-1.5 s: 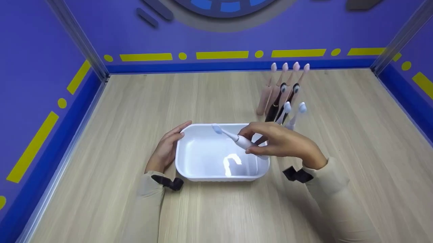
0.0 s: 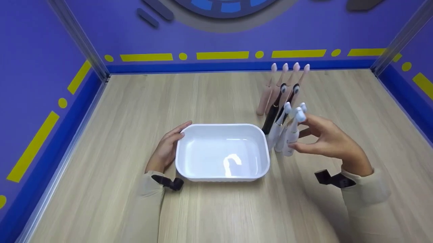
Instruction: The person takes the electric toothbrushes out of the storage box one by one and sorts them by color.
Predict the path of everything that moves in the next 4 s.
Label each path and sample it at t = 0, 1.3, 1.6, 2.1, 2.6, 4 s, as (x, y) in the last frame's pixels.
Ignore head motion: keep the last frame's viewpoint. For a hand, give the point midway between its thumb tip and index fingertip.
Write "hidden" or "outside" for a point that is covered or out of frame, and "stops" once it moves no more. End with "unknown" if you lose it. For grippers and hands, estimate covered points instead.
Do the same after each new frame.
white electric toothbrush: (293, 135) (308, 124) (304, 126) (301, 130) stops
right hand: (293, 138) (309, 127) (304, 129) (301, 132) stops

